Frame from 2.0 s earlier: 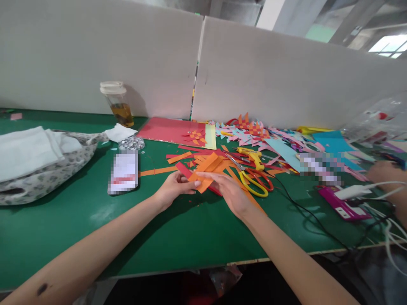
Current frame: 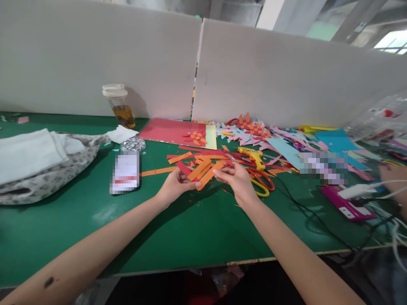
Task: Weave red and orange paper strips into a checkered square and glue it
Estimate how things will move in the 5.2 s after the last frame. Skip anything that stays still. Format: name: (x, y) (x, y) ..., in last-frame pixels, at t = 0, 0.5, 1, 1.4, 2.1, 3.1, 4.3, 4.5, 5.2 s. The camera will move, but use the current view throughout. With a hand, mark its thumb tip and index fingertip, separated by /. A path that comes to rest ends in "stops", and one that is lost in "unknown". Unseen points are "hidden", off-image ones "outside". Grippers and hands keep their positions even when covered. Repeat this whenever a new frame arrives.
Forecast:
woven bunch of orange and red paper strips: (200, 173) (200, 173) (200, 172) (199, 171) (197, 167) (203, 192) (206, 200) stops
red paper strip: (229, 164) (229, 161) (231, 161) (233, 159) (233, 160) (215, 169) (223, 160) (225, 160) hidden
left hand: (202, 184)/(194, 171) (202, 186)/(195, 173) (201, 182)/(197, 173) (199, 179)/(196, 174) (197, 175)/(189, 174) (201, 195)/(204, 179) (209, 212)/(205, 201) (208, 208)/(205, 201) (206, 200)/(203, 200)
right hand: (215, 170)/(224, 166) (215, 169)/(225, 165) (217, 168)/(228, 161) (218, 167)/(231, 160) (216, 167)/(231, 159) (210, 187)/(213, 174) (219, 166)/(222, 166) (221, 167)/(226, 164) (218, 175)/(222, 177)

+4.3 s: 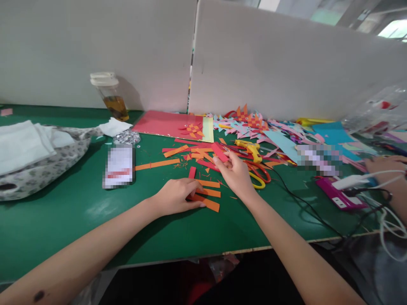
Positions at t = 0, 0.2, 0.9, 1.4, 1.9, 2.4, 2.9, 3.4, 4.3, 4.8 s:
red paper strip: (219, 152) (221, 152) hidden hidden hidden hidden hidden hidden (220, 151) (211, 164)
left hand: (205, 205)/(201, 194) (204, 201)/(201, 194) (202, 192)/(199, 193) (198, 183)/(193, 195) (196, 182)/(197, 189) (189, 168)/(192, 174) (188, 186)/(194, 185) (198, 190)/(198, 186) (191, 185)/(192, 185) (187, 185)/(190, 185)
right hand: (215, 158)/(218, 158) (217, 160)/(222, 156) (215, 168)/(219, 169) (209, 184)/(215, 182) (208, 185)/(213, 182) (209, 184)/(212, 180) (204, 190)/(210, 186) (200, 184)/(209, 187) (229, 157)/(228, 158) (213, 161)/(218, 159)

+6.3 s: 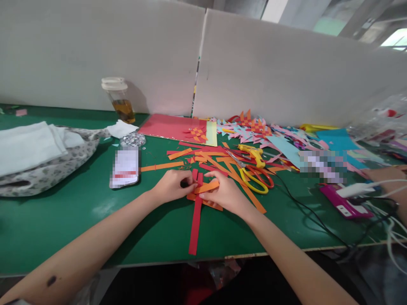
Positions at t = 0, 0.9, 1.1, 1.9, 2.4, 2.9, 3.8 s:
woven bunch of orange and red paper strips: (202, 191) (202, 194) (202, 193) (200, 188) (198, 187) (199, 185) (204, 171)
red paper strip: (196, 213) (195, 217) (192, 216) (188, 213) (190, 212) (191, 207) (194, 180)
left hand: (194, 185)/(189, 187) (199, 197)/(206, 183) (197, 195)/(205, 183) (194, 187)/(203, 181) (180, 186)/(203, 180) (193, 187)/(204, 183) (196, 174)/(198, 173)
right hand: (202, 195)/(204, 178) (206, 193)/(207, 192) (204, 196)/(205, 191) (208, 194)/(198, 183) (211, 188)/(203, 184) (209, 184)/(204, 183) (205, 177)/(210, 166)

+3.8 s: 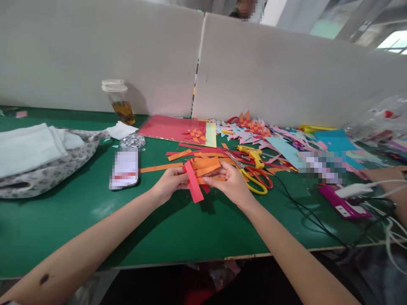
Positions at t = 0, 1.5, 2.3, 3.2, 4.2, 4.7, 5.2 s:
woven bunch of orange and red paper strips: (203, 172) (210, 177) (206, 187) (206, 180) (222, 170) (203, 194) (198, 194)
red paper strip: (193, 181) (204, 190) (206, 199) (208, 192) (221, 178) (206, 203) (203, 202)
red paper strip: hidden hidden hidden hidden hidden (177, 158) (179, 184)
left hand: (195, 175)/(197, 174) (201, 181)/(204, 173) (204, 193)/(206, 190) (203, 180)/(208, 183) (194, 172)/(197, 164) (182, 164)/(185, 153) (191, 188)/(192, 189)
right hand: (204, 178)/(209, 166) (211, 172)/(215, 165) (207, 179)/(210, 166) (210, 174)/(215, 165) (226, 162)/(230, 154) (201, 188)/(202, 174) (202, 184)/(205, 182)

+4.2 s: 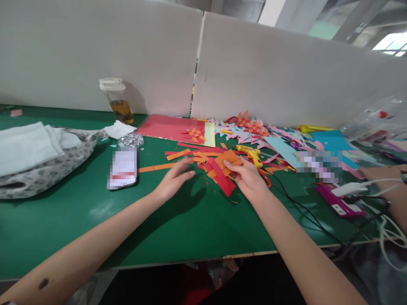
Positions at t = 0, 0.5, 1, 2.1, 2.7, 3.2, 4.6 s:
woven bunch of orange and red paper strips: (221, 169) (202, 193) (197, 193) stops
red paper strip: (220, 177) (205, 203) (203, 201) (204, 204) (201, 204) (201, 205) (205, 205)
red paper strip: hidden (176, 157) (178, 183) (178, 191) (174, 186) stops
left hand: (193, 172)/(196, 164) (181, 163)/(184, 153) (190, 188)/(191, 188) (189, 194)/(189, 195) (181, 186)/(184, 183) (181, 186)/(184, 184) (189, 188)/(187, 189)
right hand: (225, 161)/(229, 154) (200, 187)/(201, 174) (201, 184)/(205, 182) (195, 185)/(192, 177) (193, 188)/(189, 182) (194, 188)/(190, 181) (197, 197)/(196, 174)

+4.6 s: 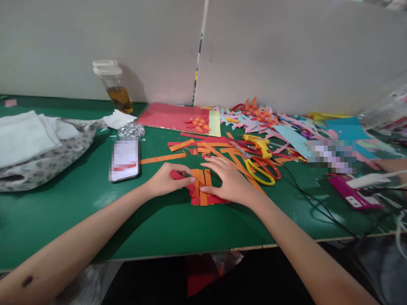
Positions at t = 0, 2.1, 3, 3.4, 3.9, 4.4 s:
woven bunch of orange and red paper strips: (203, 188) (204, 190) (205, 196) (205, 193) stops
red paper strip: (181, 179) (196, 186) (212, 193) (212, 189) (214, 190) (213, 193)
left hand: (195, 180)/(193, 181) (197, 202)/(194, 197) (196, 199)/(204, 185) (198, 198)/(202, 194) (199, 193)/(199, 197) (199, 197)/(197, 192)
right hand: (203, 189)/(202, 166) (212, 201)/(207, 197) (214, 204)/(201, 203) (219, 202)/(215, 199) (223, 194)/(222, 177) (214, 203)/(211, 187)

